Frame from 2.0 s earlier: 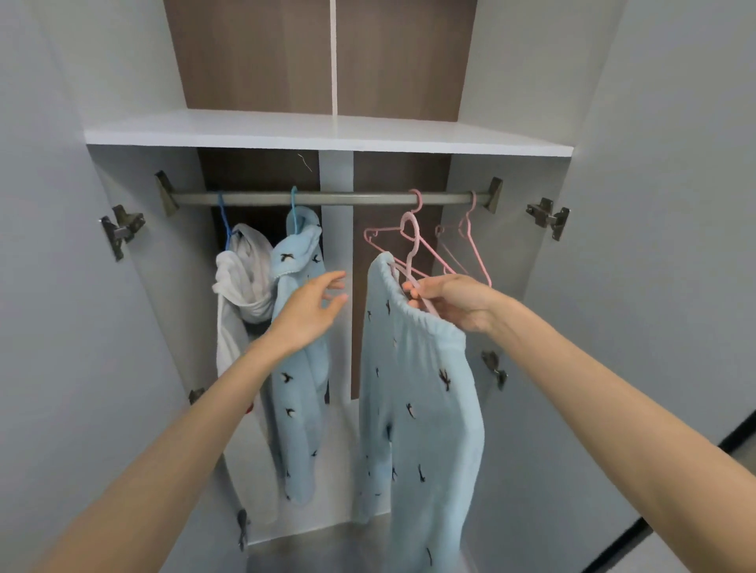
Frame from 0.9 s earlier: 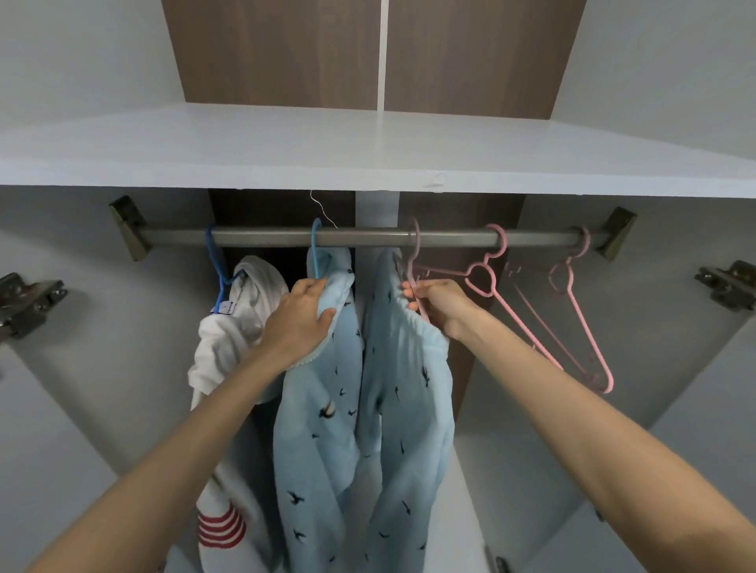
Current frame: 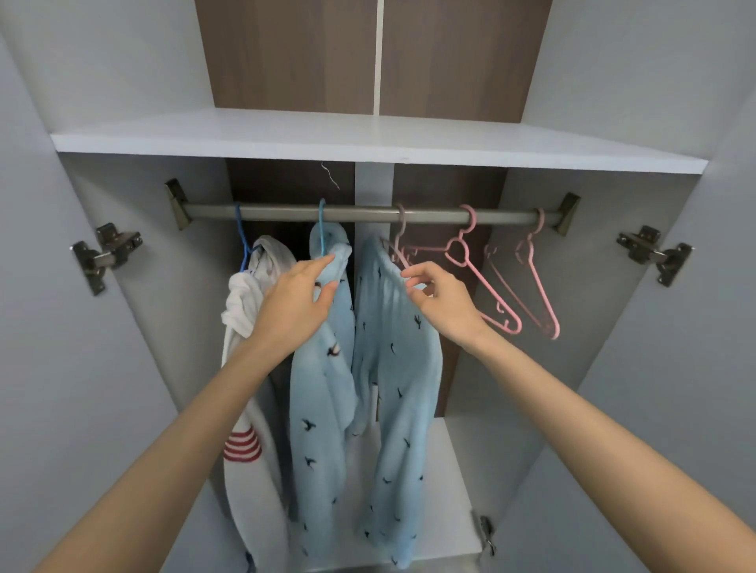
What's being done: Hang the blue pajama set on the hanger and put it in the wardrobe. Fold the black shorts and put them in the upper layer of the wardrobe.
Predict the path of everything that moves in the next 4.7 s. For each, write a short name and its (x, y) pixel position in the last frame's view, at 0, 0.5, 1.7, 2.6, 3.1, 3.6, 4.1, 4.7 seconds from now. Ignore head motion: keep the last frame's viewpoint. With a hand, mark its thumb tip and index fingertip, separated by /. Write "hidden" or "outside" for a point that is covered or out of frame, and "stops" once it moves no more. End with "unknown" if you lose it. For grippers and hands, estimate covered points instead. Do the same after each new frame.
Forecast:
left hand: (333, 280)/(329, 250) (429, 477)/(431, 421) unknown
right hand: (412, 286)/(401, 275) (541, 524)/(524, 492) unknown

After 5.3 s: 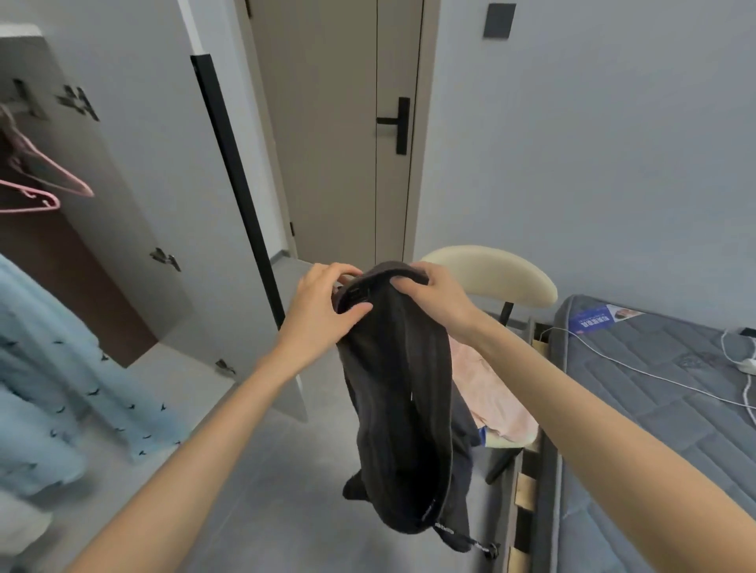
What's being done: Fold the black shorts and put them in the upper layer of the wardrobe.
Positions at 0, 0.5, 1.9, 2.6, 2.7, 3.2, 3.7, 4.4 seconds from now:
black shorts with yellow print: (402, 402) (374, 336) (326, 378) (371, 341) (366, 342) (347, 365) (357, 387) (362, 391)
left hand: (372, 305)/(365, 278) (296, 262)/(331, 248) (341, 271)/(371, 248) (235, 320)/(260, 311) (226, 320)/(252, 310) (233, 309)/(252, 298) (222, 342)/(236, 335) (243, 361)/(269, 352)
right hand: (393, 276)/(386, 282) (457, 288)/(444, 275) (379, 332)/(377, 325) (462, 251)/(441, 244) (476, 256)/(458, 245) (452, 293)/(447, 289) (471, 314)/(462, 308) (475, 330)/(465, 327)

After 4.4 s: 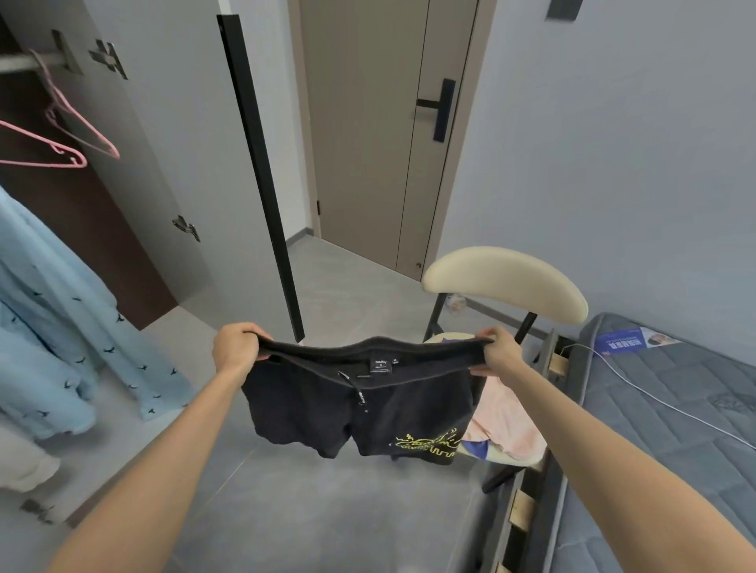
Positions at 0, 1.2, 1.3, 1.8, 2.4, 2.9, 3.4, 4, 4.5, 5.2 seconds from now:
black shorts with yellow print: (360, 396) (380, 379) (374, 374) (467, 379) outside outside outside (679, 516) (664, 537) (665, 534)
left hand: (243, 347)/(270, 341) (374, 287)/(381, 275) (383, 285)/(393, 274) (434, 279)/(454, 277) (580, 394)/(580, 411) (753, 368)/outside (753, 403)/outside (582, 535)/(595, 535) (582, 558)/(581, 552) (617, 547)/(597, 515)
right hand: (491, 345)/(481, 340) (398, 338)/(407, 296) (409, 360)/(417, 302) (523, 349)/(523, 319) (704, 530)/(692, 491) outside outside outside outside outside

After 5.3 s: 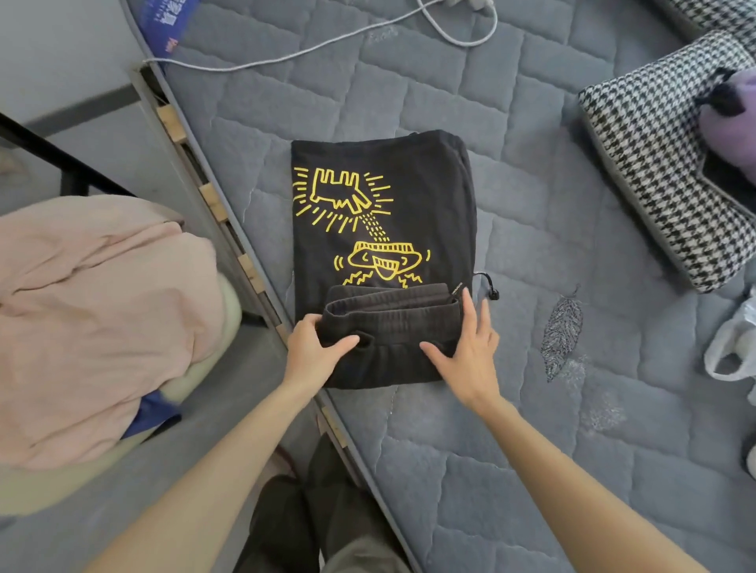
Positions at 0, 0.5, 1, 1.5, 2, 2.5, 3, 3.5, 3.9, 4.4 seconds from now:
black shorts with yellow print: (384, 260) (387, 260) (390, 257) (385, 248) (384, 248) (384, 249) (385, 246) (380, 363) (376, 333) (375, 316)
left hand: (357, 335)/(332, 320) (365, 374)/(370, 342) (345, 332)/(335, 305) (312, 268)/(316, 271) (372, 302)/(366, 266) (371, 360)/(366, 290) (334, 346)/(364, 300) (324, 421)/(344, 420) (312, 299)/(297, 286) (315, 294)/(288, 303)
right hand: (423, 340)/(465, 289) (418, 355)/(442, 293) (424, 332)/(442, 308) (432, 270)/(454, 260) (403, 308)/(409, 277) (412, 369)/(402, 305) (441, 339)/(402, 300) (450, 422)/(412, 409) (445, 299)/(446, 281) (422, 294)/(468, 273)

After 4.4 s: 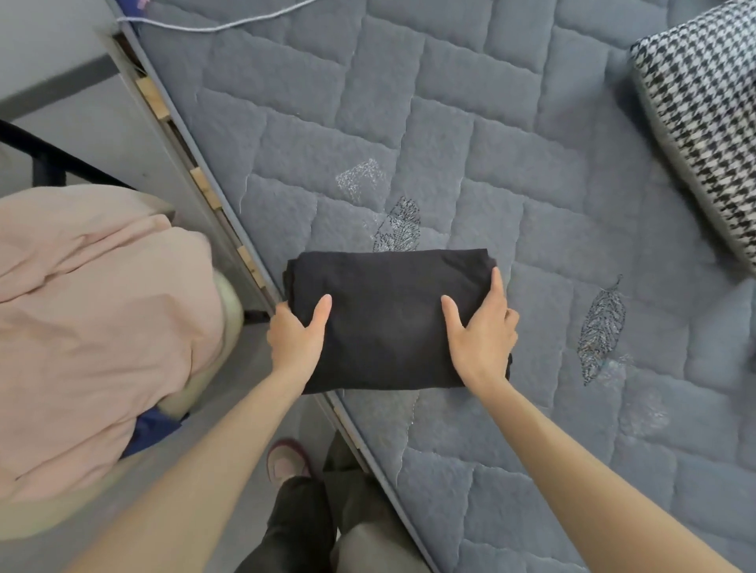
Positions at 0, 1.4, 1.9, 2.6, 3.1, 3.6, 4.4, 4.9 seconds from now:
black shorts with yellow print: (393, 319) (271, 386) outside hidden hidden hidden hidden hidden
left hand: (325, 295)/(295, 304) (31, 357)/(81, 346) unknown
right hand: (447, 294)/(500, 269) (379, 328)/(467, 234) unknown

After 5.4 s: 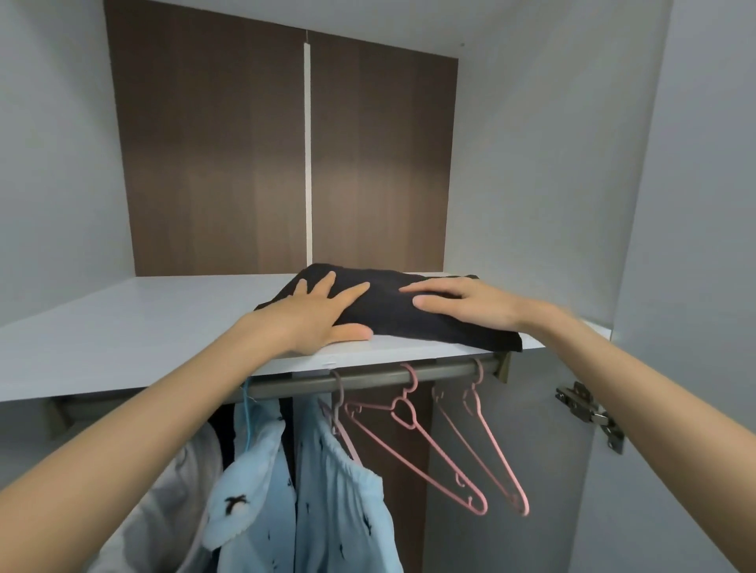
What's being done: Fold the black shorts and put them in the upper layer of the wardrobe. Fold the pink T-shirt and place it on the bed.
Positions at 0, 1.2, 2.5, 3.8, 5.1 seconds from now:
black shorts with yellow print: (396, 307) (459, 285) (470, 285) (470, 285) hidden
left hand: (369, 327)/(365, 283) (383, 283)/(407, 267) (484, 300)/(483, 271) unknown
right hand: (414, 296)/(397, 289) (414, 287)/(423, 270) (575, 307)/(548, 283) unknown

